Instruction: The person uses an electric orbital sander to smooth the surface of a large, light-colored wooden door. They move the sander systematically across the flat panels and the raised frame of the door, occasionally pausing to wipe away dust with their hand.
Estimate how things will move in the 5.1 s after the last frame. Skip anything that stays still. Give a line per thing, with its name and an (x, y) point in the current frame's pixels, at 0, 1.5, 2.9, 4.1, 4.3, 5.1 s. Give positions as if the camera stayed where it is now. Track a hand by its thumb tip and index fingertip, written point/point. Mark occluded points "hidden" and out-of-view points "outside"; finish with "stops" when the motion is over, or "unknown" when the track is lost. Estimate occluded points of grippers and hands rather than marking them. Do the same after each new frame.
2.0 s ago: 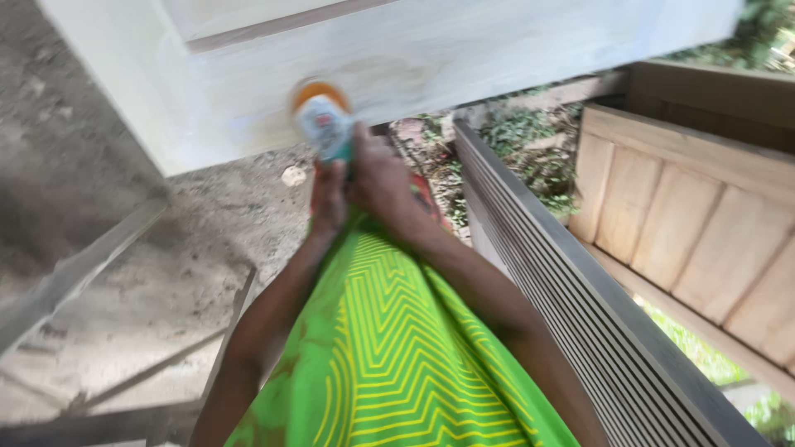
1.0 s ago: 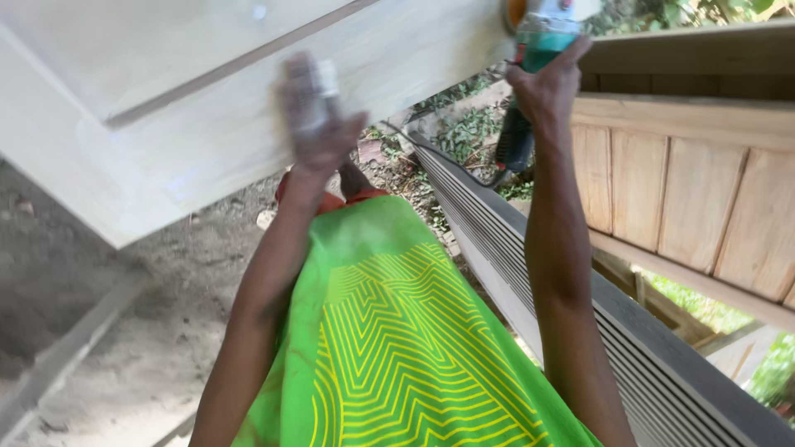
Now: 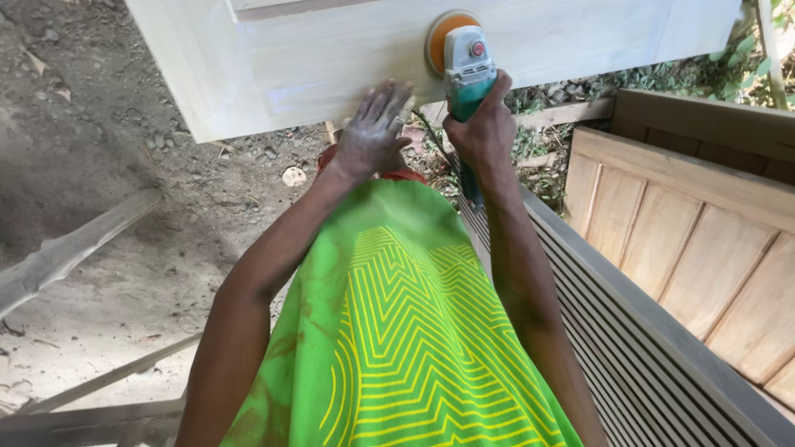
teal and grey electric sander with orange disc: (470, 92) (450, 20) (457, 44) (525, 30) (427, 25) (346, 42)
left hand: (405, 142)/(406, 97) (381, 67)/(371, 40) (457, 54)/(465, 74) (351, 59)/(314, 4) (302, 57)/(259, 9) (205, 49)/(196, 46)
right hand: (450, 113)/(494, 77) (425, 46)/(469, 3) (433, 60)/(480, 25) (499, 52)/(548, 18) (410, 56)/(447, 13) (337, 69)/(358, 21)

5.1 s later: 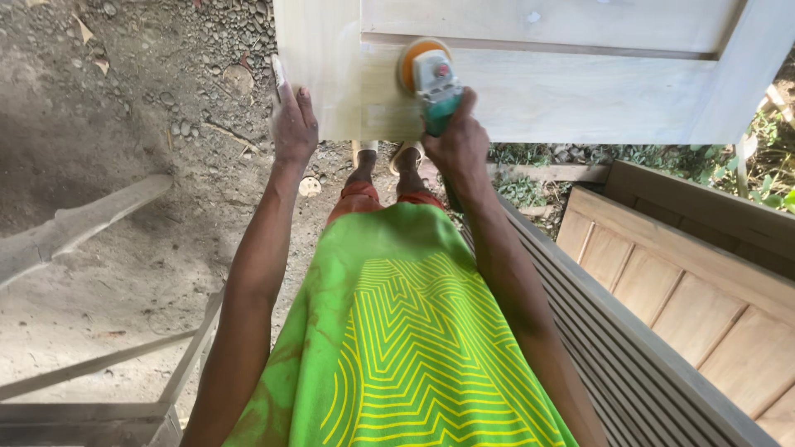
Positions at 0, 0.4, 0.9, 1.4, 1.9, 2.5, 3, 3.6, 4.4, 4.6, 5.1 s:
teal and grey electric sander with orange disc: (441, 109) (410, 105) (390, 118) (577, 121) (707, 121) (576, 144) (688, 151) (449, 116) (498, 151) (437, 152) (452, 153)
left hand: (301, 88)/(288, 81) (285, 88)/(283, 85) (290, 93)/(292, 91) (296, 105)/(294, 104) (486, 115)/(480, 66) (438, 114)/(399, 61) (470, 147)/(470, 123) (446, 136)/(444, 141) (496, 167)/(481, 166) (438, 171)/(436, 167) (449, 175)/(440, 172)
right hand: (426, 129)/(457, 95) (405, 133)/(432, 87) (395, 141)/(419, 90) (554, 139)/(600, 118) (675, 132)/(730, 123) (559, 166)/(607, 142) (660, 153)/(712, 153) (434, 137)/(476, 107) (474, 158)/(511, 153) (431, 169)/(461, 145) (447, 175)/(479, 146)

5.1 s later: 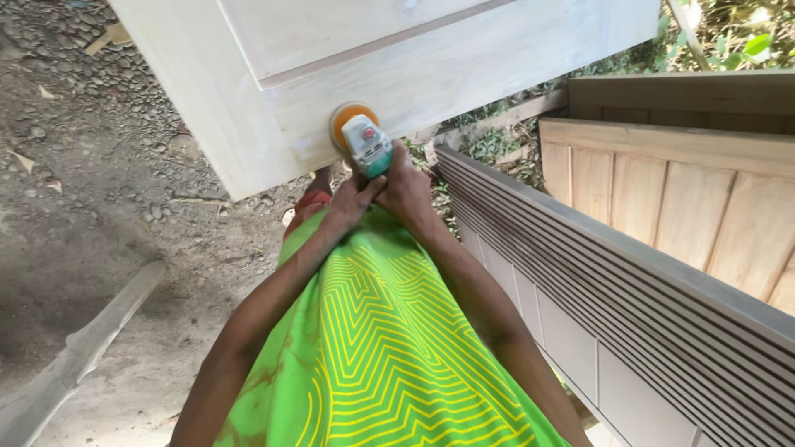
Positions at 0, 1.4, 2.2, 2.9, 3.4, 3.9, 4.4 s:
teal and grey electric sander with orange disc: (375, 160) (590, 55) (620, 20) (596, 25) (386, 54) (294, 38) (397, 5)
left hand: (380, 183)/(375, 179) (463, 95)/(466, 52) (298, 104)/(232, 83) (351, 108)/(306, 72) (378, 82)/(379, 84) (304, 53)/(313, 72) (397, 25)/(389, 41)
right hand: (378, 183)/(397, 146) (564, 72)/(609, 53) (590, 37)/(640, 16) (570, 45)/(619, 22) (369, 76)/(405, 32) (297, 63)/(311, 2) (381, 31)/outside

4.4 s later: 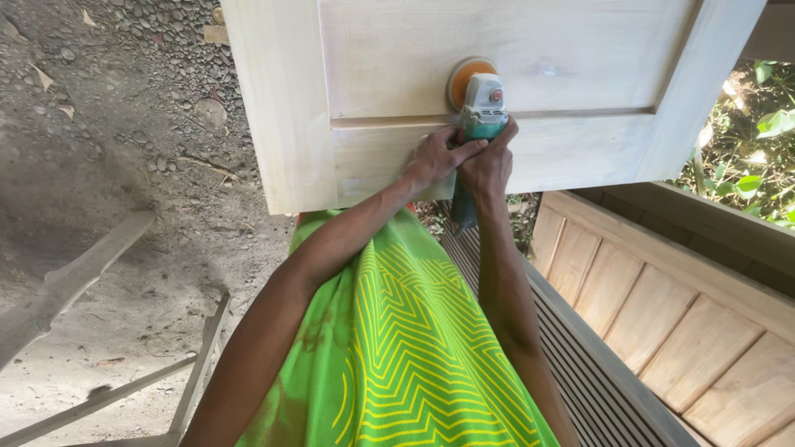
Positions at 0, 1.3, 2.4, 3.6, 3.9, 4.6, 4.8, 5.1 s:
teal and grey electric sander with orange disc: (483, 125) (368, 106) (368, 78) (382, 142) (368, 142) (390, 147) (404, 146) (464, 143)
left hand: (480, 148)/(464, 146) (366, 122)/(365, 125) (366, 97)/(361, 99) (384, 158)/(377, 148) (373, 160)/(370, 152) (396, 163)/(394, 156) (410, 163)/(404, 156) (464, 161)/(452, 154)
right hand: (461, 139)/(505, 116) (349, 122)/(394, 82) (348, 98)/(393, 55) (369, 157)/(410, 116) (361, 161)/(397, 117) (385, 163)/(419, 123) (402, 163)/(435, 123) (453, 154)/(489, 121)

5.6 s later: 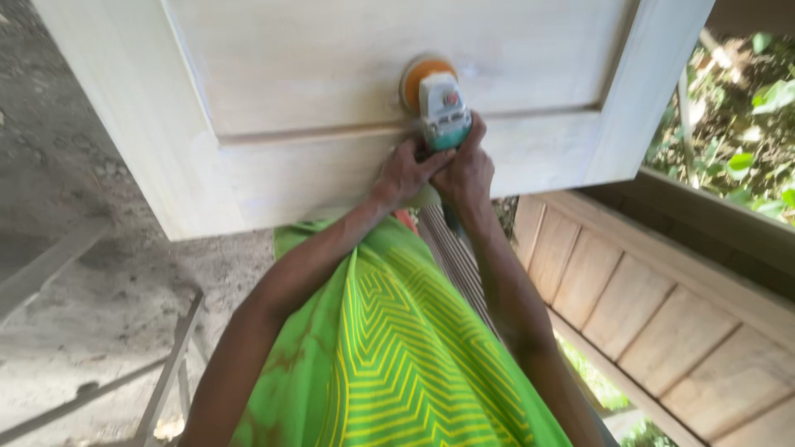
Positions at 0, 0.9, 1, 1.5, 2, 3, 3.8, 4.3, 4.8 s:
teal and grey electric sander with orange disc: (447, 133) (415, 128) (429, 132) (507, 131) (537, 134) (474, 133) (577, 131) (589, 130) (546, 124)
left hand: (451, 159)/(437, 150) (423, 149)/(416, 141) (435, 151)/(426, 141) (511, 154)/(493, 143) (544, 154)/(522, 144) (484, 153)/(472, 143) (588, 148)/(567, 141) (600, 146)/(575, 142) (548, 148)/(530, 140)
right hand: (434, 148)/(475, 111) (418, 150)/(456, 104) (430, 150)/(468, 105) (492, 146)/(539, 109) (519, 145)/(568, 114) (475, 153)/(516, 110) (557, 144)/(608, 117) (566, 140)/(621, 116) (532, 144)/(580, 112)

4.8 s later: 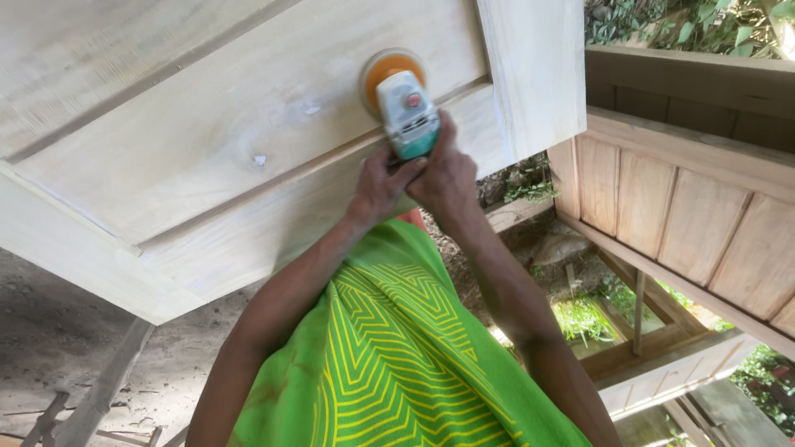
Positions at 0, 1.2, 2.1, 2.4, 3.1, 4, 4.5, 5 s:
teal and grey electric sander with orange disc: (415, 139) (404, 133) (455, 86) (443, 74) (329, 101) (305, 99) (314, 83) (425, 23)
left hand: (421, 168)/(415, 154) (406, 158)/(401, 146) (457, 112)/(445, 113) (443, 101)/(433, 102) (339, 124)/(342, 114) (317, 123)/(322, 112) (330, 106)/(333, 94) (425, 54)/(416, 62)
right hand: (408, 166)/(444, 116) (387, 151)/(427, 108) (437, 104)/(485, 59) (418, 95)/(469, 45) (335, 127)/(353, 61) (313, 128)/(331, 61) (328, 109)/(341, 36) (401, 50)/outside

